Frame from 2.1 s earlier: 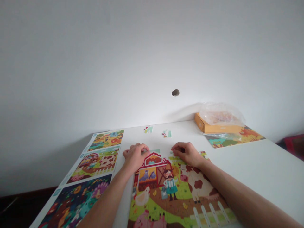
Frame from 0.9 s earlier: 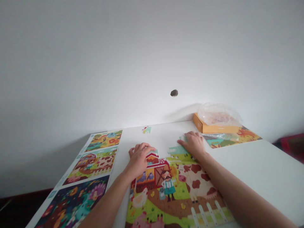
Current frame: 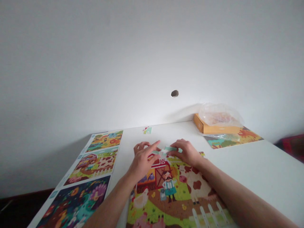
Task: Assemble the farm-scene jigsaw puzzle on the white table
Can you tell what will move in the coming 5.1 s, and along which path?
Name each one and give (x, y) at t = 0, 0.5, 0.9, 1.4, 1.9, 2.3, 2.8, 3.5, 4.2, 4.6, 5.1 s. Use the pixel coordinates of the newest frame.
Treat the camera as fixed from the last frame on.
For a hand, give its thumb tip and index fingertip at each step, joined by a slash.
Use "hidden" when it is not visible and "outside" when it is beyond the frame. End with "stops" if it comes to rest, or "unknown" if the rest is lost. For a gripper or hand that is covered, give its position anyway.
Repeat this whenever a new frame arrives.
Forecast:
jigsaw piece with sky and tractor: (169, 150) (165, 154) (174, 145) (193, 146) (194, 146) (195, 146) (195, 149) stops
jigsaw piece with sky and red roof: (148, 130) (148, 130) (148, 130) (148, 130) (148, 130) (148, 130) (148, 130) (148, 130) (148, 130) (149, 131) (166, 142)
left hand: (158, 155)/(160, 142) (160, 154)/(163, 150) (158, 154)/(162, 149) (159, 157)/(163, 156) (159, 157)/(163, 156) (159, 157)/(163, 156) (159, 157)/(163, 157) (160, 159)/(164, 160) (157, 157)/(160, 159) stops
right hand: (170, 152)/(170, 150) (169, 155)/(170, 156) (180, 144)/(178, 145) (195, 145)/(190, 142) (194, 146)/(193, 145) (195, 146)/(193, 145) (194, 150)/(193, 145) (182, 147)/(176, 144) (160, 138)/(161, 135) (153, 143)/(148, 137) (165, 144)/(167, 139)

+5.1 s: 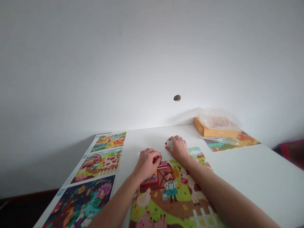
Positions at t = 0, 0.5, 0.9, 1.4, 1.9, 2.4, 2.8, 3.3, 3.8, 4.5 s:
jigsaw piece with sky and red roof: (169, 144) (165, 147) (163, 150) (162, 150) (162, 149) (162, 150) (164, 152) (166, 153) (165, 153) (163, 154)
left hand: (159, 157)/(160, 160) (158, 156)/(159, 145) (159, 154)/(160, 150) (159, 155)/(160, 150) (158, 155)/(159, 150) (159, 155)/(159, 150) (160, 156)/(163, 148) (160, 157)/(163, 149) (159, 156)/(160, 156) (155, 155)/(159, 156)
right hand: (167, 145)/(169, 141) (166, 151)/(164, 139) (162, 151)/(164, 152) (164, 148)/(168, 152) (164, 147)/(169, 151) (164, 148)/(169, 151) (166, 151)/(167, 152) (169, 155)/(169, 154) (169, 156)/(165, 152) (165, 163)/(161, 158)

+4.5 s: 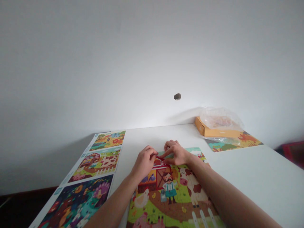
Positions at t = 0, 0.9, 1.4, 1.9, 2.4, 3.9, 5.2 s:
farm-scene jigsaw puzzle: (176, 189) (176, 189) (176, 189) (176, 189) (176, 189) (203, 195) (250, 193)
left hand: (154, 155)/(158, 156) (152, 154)/(158, 156) (152, 154)/(158, 156) (157, 156)/(161, 154) (153, 156)/(161, 151) (147, 148)/(150, 145) (145, 150)/(148, 146)
right hand: (164, 163)/(160, 158) (161, 158)/(160, 155) (162, 160)/(158, 153) (162, 155)/(161, 154) (159, 165)/(158, 161) (189, 195)/(189, 171) (239, 196)/(230, 170)

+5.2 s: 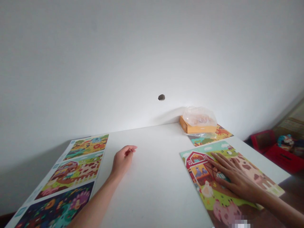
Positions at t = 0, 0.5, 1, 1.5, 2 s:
farm-scene jigsaw puzzle: (226, 176) (236, 172) (241, 169) stops
right hand: (218, 180)/(210, 160) (230, 174)/(221, 156) (233, 172)/(224, 155) stops

